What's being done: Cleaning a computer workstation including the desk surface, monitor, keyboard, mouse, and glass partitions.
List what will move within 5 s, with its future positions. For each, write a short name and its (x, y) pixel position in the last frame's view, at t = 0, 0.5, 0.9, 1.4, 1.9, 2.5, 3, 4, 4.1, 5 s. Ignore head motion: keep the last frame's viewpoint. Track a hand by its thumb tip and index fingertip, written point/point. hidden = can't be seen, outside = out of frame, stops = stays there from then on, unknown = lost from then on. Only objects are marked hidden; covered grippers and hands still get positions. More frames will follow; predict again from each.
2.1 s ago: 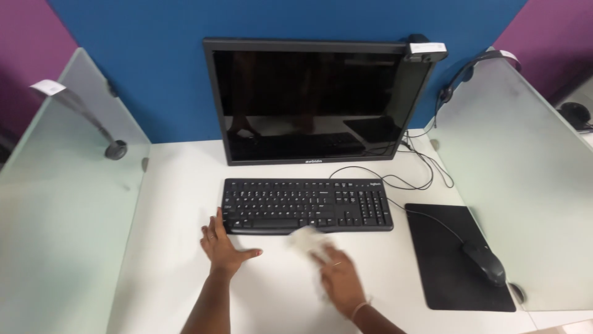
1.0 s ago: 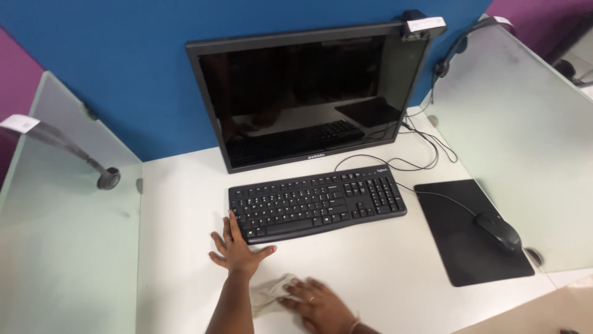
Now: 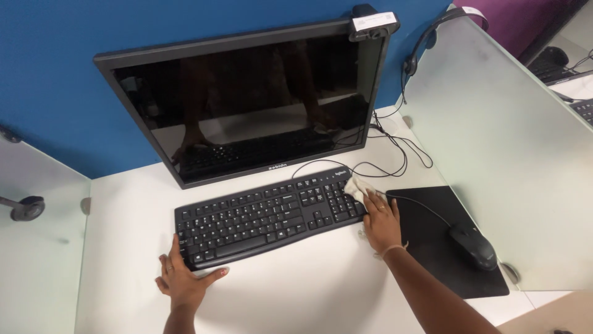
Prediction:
white cleaning cloth: (361, 193) (373, 215) (367, 205) (390, 247) (453, 251) (450, 283) (438, 265) (444, 218) (468, 247) (356, 325)
plain black mouse pad: (445, 241) (445, 241) (445, 241) (445, 241) (430, 255) (449, 263) (375, 264) (388, 255) (393, 257) (408, 238)
black wired mouse: (473, 246) (473, 246) (473, 246) (473, 246) (469, 260) (439, 272) (364, 262) (375, 257) (382, 258) (415, 242)
left hand: (228, 270)/(175, 239) (230, 270)/(177, 238) (231, 270)/(179, 235) (278, 250)/(258, 218) (406, 236)/(382, 229) (448, 260)/(409, 237) (366, 262)/(350, 231) (382, 257)/(358, 228) (389, 255)/(359, 228) (367, 244)/(359, 225)
right hand: (370, 214)/(367, 195) (372, 240)/(375, 215) (367, 223)/(368, 204) (408, 266)/(404, 244) (450, 263)/(463, 238) (437, 286)/(451, 259) (456, 250)/(445, 237) (435, 241)/(442, 220) (451, 269)/(462, 248) outside/(336, 310)

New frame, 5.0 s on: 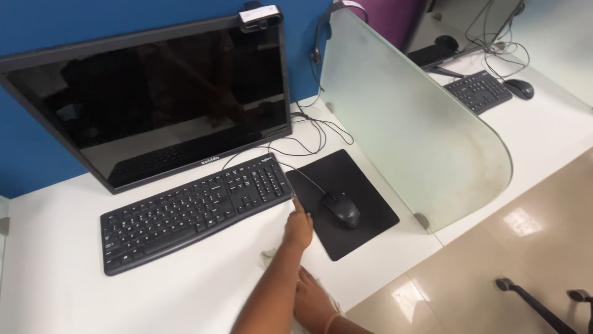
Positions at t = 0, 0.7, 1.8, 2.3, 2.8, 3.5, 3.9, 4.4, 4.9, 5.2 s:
white cleaning cloth: (301, 288) (289, 201) (228, 227) (216, 266) (142, 284) (303, 254) outside (188, 278) (153, 271) (84, 311)
left hand: (309, 217)/(301, 202) (170, 248)/(146, 236) (145, 268)/(116, 260) (139, 269)/(117, 262) (130, 271)/(116, 262) (142, 279)/(129, 262) (141, 284)/(124, 265) (125, 290)/(118, 271) (65, 297)/(40, 287) (56, 301)/(36, 287)
right hand: (291, 299)/(282, 278) (278, 227)/(284, 205) (229, 258)/(228, 232) (226, 300)/(215, 277) (155, 313)/(145, 284) (293, 281)/(294, 256) outside (205, 317)/(200, 291) (160, 311)/(149, 288) outside/(84, 324)

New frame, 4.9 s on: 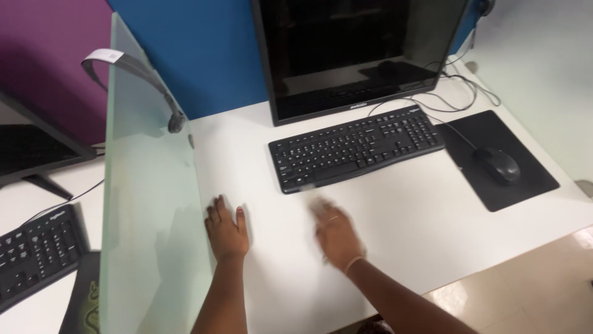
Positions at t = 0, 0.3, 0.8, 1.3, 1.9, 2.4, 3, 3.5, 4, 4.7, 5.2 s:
white cleaning cloth: (313, 199) (261, 221) (245, 174) (230, 152) (237, 114) (220, 176) (307, 301) (418, 230) (303, 251) (93, 115) (134, 205)
left hand: (237, 209)/(218, 198) (235, 209)/(219, 195) (241, 209)/(221, 189) (240, 205)/(220, 188) (234, 187)/(216, 167) (233, 187)/(211, 167) (266, 235)/(252, 218) (293, 219)/(288, 206) (122, 207)/(71, 178) (94, 168)/(111, 151) (72, 140)/(100, 132)
right hand: (318, 235)/(310, 214) (279, 249)/(261, 231) (250, 201)/(241, 182) (244, 171)/(232, 156) (227, 134)/(233, 112) (224, 198)/(214, 185) (294, 325)/(282, 322) (402, 221)/(384, 214) (291, 221)/(268, 208) (96, 145)/(96, 116) (134, 259)/(144, 223)

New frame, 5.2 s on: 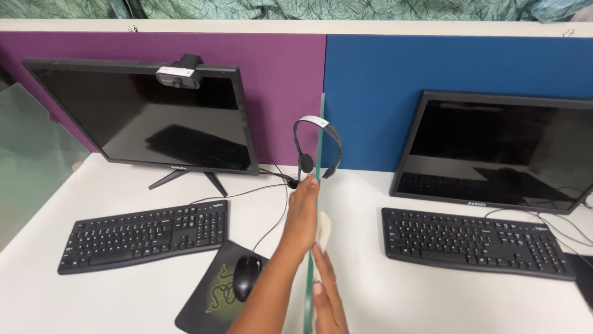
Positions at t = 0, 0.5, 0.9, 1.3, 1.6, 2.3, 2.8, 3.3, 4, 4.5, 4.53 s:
white cleaning cloth: (322, 234) (322, 171) (318, 278) outside (315, 316) (322, 233) (320, 228) (320, 223) (320, 227) (327, 214) (326, 213)
left hand: (315, 183)/(313, 176) (304, 169)/(313, 175) (328, 184)/(312, 168) (322, 192)/(313, 171) (318, 190)/(311, 170) (318, 185)/(314, 167) (316, 181)/(313, 165) (316, 179)/(312, 160) (317, 181)/(313, 163) (316, 186)/(314, 170) (317, 186)/(314, 169)
right hand: (321, 275)/(319, 248) (320, 208)/(316, 184) outside/(309, 297) outside/(319, 321) (318, 313)/(315, 290) (319, 265)/(317, 242) (315, 265)/(314, 239) (316, 266)/(314, 239) (315, 264)/(314, 238) (320, 249)/(317, 224) (320, 249)/(317, 224)

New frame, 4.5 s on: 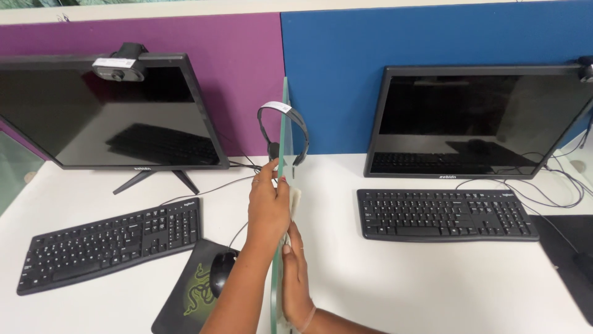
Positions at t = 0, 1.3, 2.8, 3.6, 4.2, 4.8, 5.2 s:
white cleaning cloth: (294, 207) hidden (299, 208) (304, 146) (285, 155) (272, 154) (189, 227)
left hand: (281, 180)/(278, 162) (286, 188)/(276, 155) (296, 154)/(284, 131) (274, 162)/(277, 160) (240, 165)/(241, 158) (161, 201)/(160, 194) (79, 241)/(61, 240)
right hand: (289, 245)/(286, 219) (300, 258)/(298, 235) (300, 222)/(296, 205) (269, 148)/(273, 141) (292, 153)/(285, 148) (279, 157)/(273, 148) (192, 220)/(185, 213)

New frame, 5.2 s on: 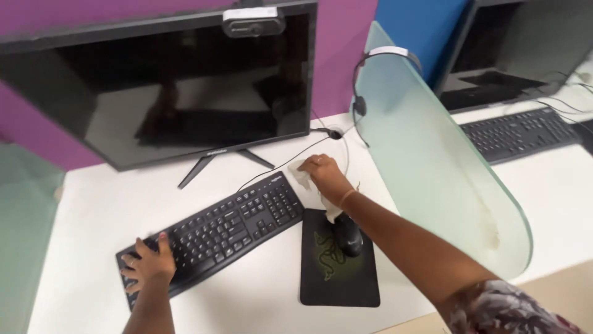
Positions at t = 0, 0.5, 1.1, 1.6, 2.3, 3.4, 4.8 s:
white cleaning cloth: (310, 181) (267, 197) (256, 214) (255, 218) (344, 210) (284, 204) (301, 227)
black Logitech keyboard: (213, 237) (208, 232) (209, 224) stops
glossy black wired mouse: (348, 234) (348, 234) (348, 234) (348, 234) (343, 221) (301, 226) (281, 199)
left hand: (163, 234)/(135, 241) (136, 247)/(129, 264) (125, 232)/(133, 233) (122, 241)/(134, 239) (263, 235)/(265, 226) (285, 211)/(312, 211) (253, 191)/(281, 188)
right hand: (311, 173)/(303, 168) (275, 212)/(263, 190) (261, 231)/(246, 216) (268, 236)/(249, 218) (351, 220)/(341, 195) (291, 224)/(281, 205) (282, 168)/(267, 165)

